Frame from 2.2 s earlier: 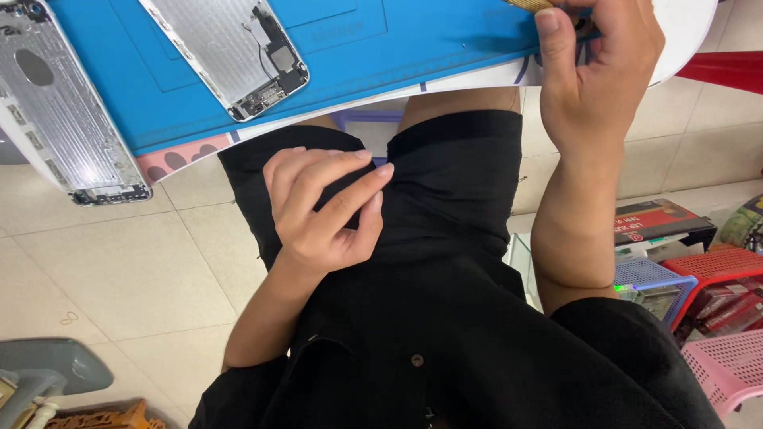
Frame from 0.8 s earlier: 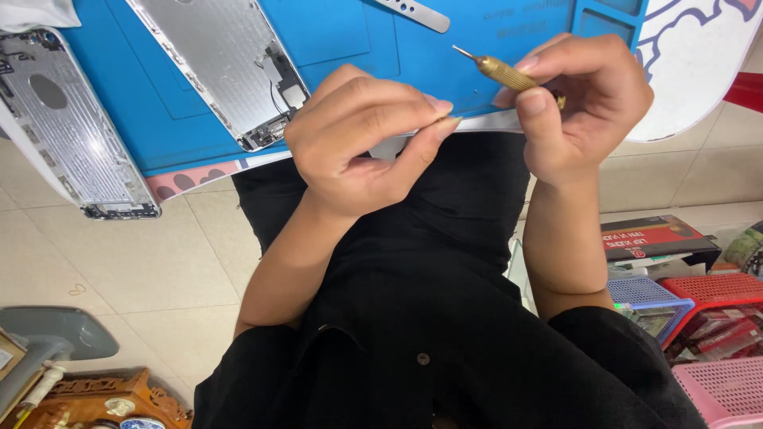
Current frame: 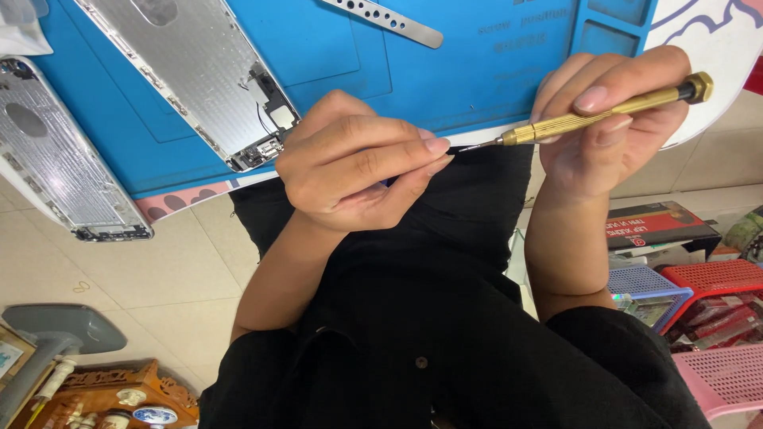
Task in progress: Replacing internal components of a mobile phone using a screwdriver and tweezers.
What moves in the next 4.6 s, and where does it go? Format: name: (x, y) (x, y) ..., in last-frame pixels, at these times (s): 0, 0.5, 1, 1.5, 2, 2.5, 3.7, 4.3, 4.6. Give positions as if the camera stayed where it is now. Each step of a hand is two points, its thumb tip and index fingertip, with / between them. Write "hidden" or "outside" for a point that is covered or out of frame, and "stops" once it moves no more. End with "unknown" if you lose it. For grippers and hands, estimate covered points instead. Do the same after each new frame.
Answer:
gold precision screwdriver: (590, 117) (583, 119) (581, 119) (571, 119) (587, 101) (370, 155) (323, 177) (321, 181) (314, 173)
silver phone housing with speaker: (197, 66) (197, 66) (197, 66) (197, 66) (197, 66) (212, 96) (221, 92) (225, 97) (226, 100)
left hand: (451, 154)/(436, 149) (455, 148)/(446, 139) (458, 146)/(449, 136) (453, 145)/(445, 135) (395, 190)/(383, 159) (264, 173)/(246, 150) (269, 173)/(237, 145) (260, 170)/(236, 141) (260, 169)/(235, 141)
right hand: (617, 126)/(606, 94) (615, 131)/(583, 101) (615, 130)/(576, 101) (595, 125)/(566, 98) (591, 117)/(587, 83) (334, 160)/(349, 134) (280, 168)/(303, 149) (281, 164)/(298, 149) (276, 162)/(287, 147)

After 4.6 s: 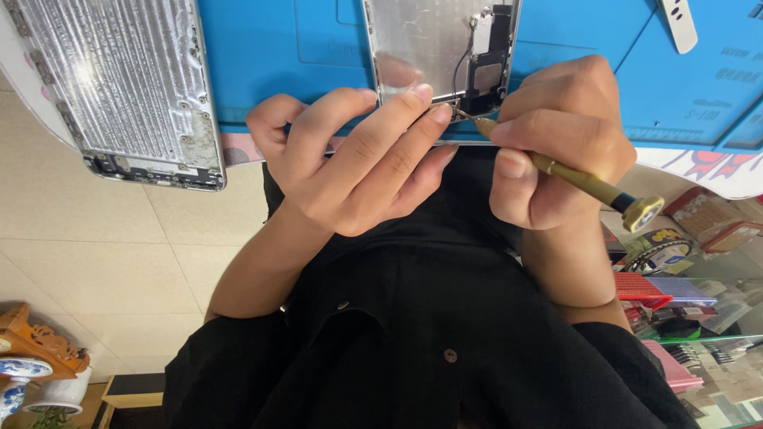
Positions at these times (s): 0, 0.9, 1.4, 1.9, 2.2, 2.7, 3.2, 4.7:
gold precision screwdriver: (560, 170) (493, 163) (461, 162) (469, 180) (461, 192) (659, 190) outside (733, 164)
silver phone housing with speaker: (439, 39) (436, 74) (433, 70) (428, 74) (422, 83) (412, 89) (425, 65) (397, 12)
left hand: (442, 141)/(442, 100) (432, 148)/(437, 118) (415, 155)/(433, 126) (410, 156)/(428, 131) (409, 164)/(429, 144) (414, 176)/(425, 170) (458, 188)/(483, 182) (622, 155)/(663, 116)
right hand: (497, 142)/(513, 127) (499, 190)/(540, 186) (490, 208)/(521, 190) (470, 190)/(525, 218) (457, 196)/(509, 220) (524, 183)/(527, 203) outside outside/(716, 135)

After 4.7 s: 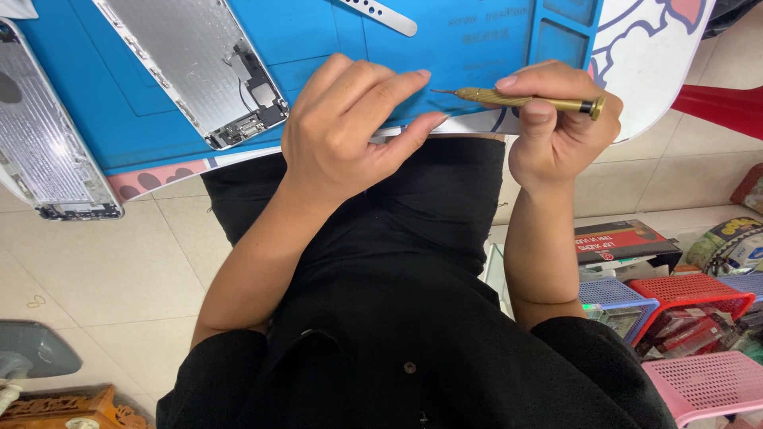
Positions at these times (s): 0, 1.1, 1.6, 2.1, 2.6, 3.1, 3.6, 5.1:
gold precision screwdriver: (525, 100) (531, 111) (524, 110) (529, 107) (529, 106) (524, 107) (525, 108) (277, 128)
silver phone housing with speaker: (197, 57) (197, 57) (197, 57) (197, 57) (197, 57) (197, 57) (197, 57) (162, 50)
left hand: (430, 118)/(421, 77) (431, 105)/(425, 96) (432, 105)/(426, 95) (426, 109)/(421, 81) (427, 103)/(419, 94) (425, 106)/(417, 95) (413, 135)/(404, 106) (132, 231)/(149, 73)
right hand: (537, 103)/(516, 81) (546, 128)/(520, 96) (530, 123)/(513, 92) (537, 122)/(522, 90) (537, 120)/(522, 88) (530, 123)/(517, 89) (531, 122)/(520, 92) (238, 133)/(269, 102)

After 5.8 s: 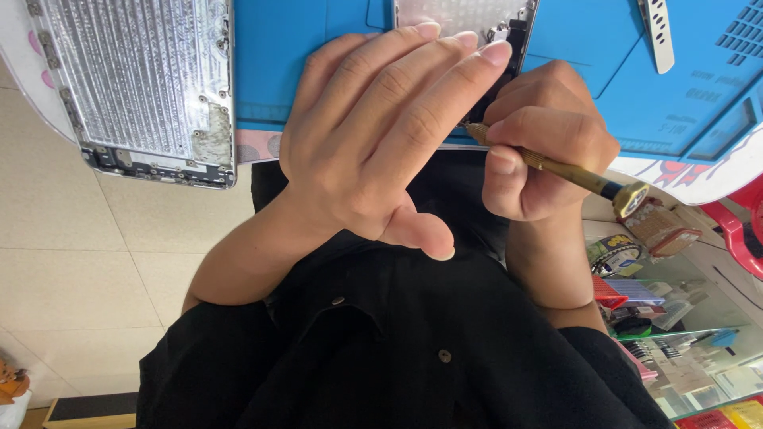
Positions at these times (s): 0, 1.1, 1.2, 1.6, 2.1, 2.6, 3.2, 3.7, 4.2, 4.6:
gold precision screwdriver: (558, 168) (474, 155) (492, 156) (484, 163) (489, 165) (484, 164) (601, 212) outside (732, 72) (732, 72)
silver phone housing with speaker: (463, 14) (488, 119) (489, 120) (488, 119) (484, 124) (485, 132) (543, 92) (500, 49) (534, 60) (554, 34)
left hand: (426, 261)/(482, 51) (456, 239)/(479, 73) (458, 240)/(479, 75) (472, 237)/(480, 75) (466, 235)/(480, 75) (467, 234)/(482, 77) (484, 254)/(510, 106) (463, 136)/(455, 17) (476, 141)/(463, 31) (479, 126)/(466, 6)
right hand: (494, 148)/(515, 124) (499, 197)/(536, 197) (502, 189)/(567, 206) (471, 205)/(550, 215) (487, 186)/(552, 204) (483, 196)/(529, 209) (611, 244)/(621, 227) (740, 171)/outside (682, 145)/(713, 126) (688, 133)/(711, 120)

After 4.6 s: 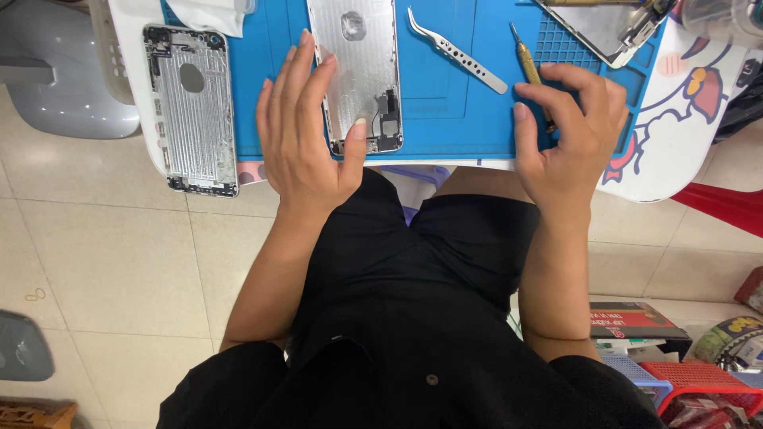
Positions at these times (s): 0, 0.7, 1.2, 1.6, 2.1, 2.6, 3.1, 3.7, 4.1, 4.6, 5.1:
gold precision screwdriver: (532, 74) (532, 74) (532, 74) (532, 74) (532, 74) (532, 74) (524, 70) (585, 94) (535, 105) (546, 208) (544, 211)
worn ribbed silver phone housing: (193, 110) (193, 110) (193, 110) (193, 110) (193, 110) (193, 110) (193, 110) (193, 110) (175, 86) (186, 145) (479, 178)
left hand: (360, 120)/(325, 61) (357, 117)/(329, 58) (355, 116)/(286, 51) (356, 117)/(296, 55) (327, 149)/(344, 160) (297, 138)/(326, 129) (305, 132)/(327, 116) (274, 121)/(191, 73) (222, 137)/(79, 63) (264, 185)/(140, 120) (448, 220)/(438, 149)
right hand: (521, 113)/(521, 99) (517, 107)/(519, 94) (517, 108)/(518, 95) (517, 108)/(518, 95) (520, 107)/(519, 96) (515, 107)/(516, 98) (529, 99)/(523, 94) (607, 102)/(594, 75) (557, 98)/(539, 112) (518, 202)/(539, 203) (487, 217)/(513, 231)

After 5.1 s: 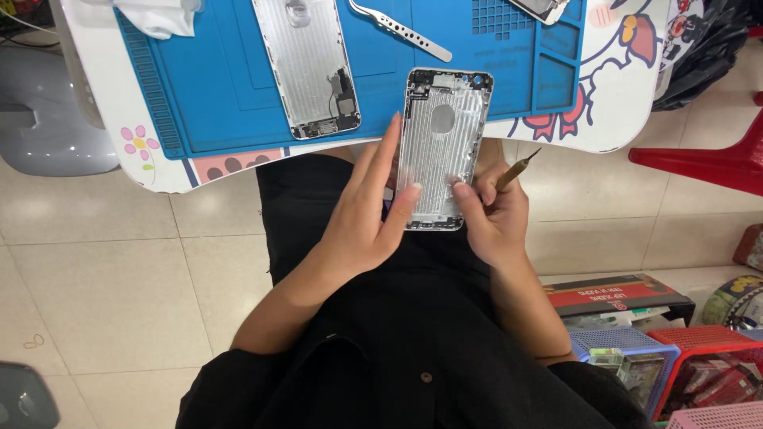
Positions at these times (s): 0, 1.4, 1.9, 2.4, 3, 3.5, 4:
gold precision screwdriver: (510, 175) (469, 37) (506, 38) (587, 91) (644, 61) (488, 8) (467, 15)
worn ribbed silver phone housing: (441, 149) (401, 107) (426, 116) (446, 109) (441, 101) (438, 95) (430, 83)
curved metal tweezers: (403, 31) (403, 31) (456, 56) (514, 72) (559, 61) (573, 82) (573, 82)
left hand: (413, 188)/(393, 119) (415, 193)/(410, 130) (423, 199)/(437, 143) (442, 197)/(454, 134) (451, 196)/(450, 131) (436, 129)/(453, 111) (434, 106)/(445, 93)
right hand: (458, 189)/(484, 198) (450, 68)/(464, 58) (485, 76)/(497, 68) (553, 102)/(566, 110) (625, 72)/(602, 87) (471, 15)/(475, 9) (453, 30)/(459, 30)

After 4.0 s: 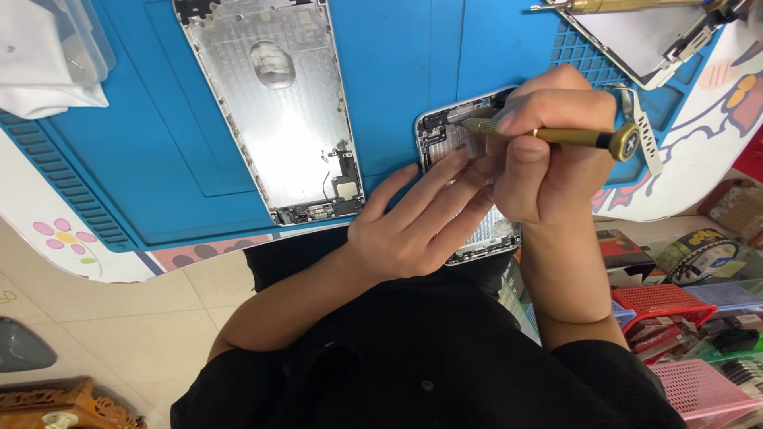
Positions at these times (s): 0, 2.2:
worn ribbed silver phone housing: (469, 179) (471, 195)
left hand: (469, 202)/(485, 181) (455, 208)/(487, 199)

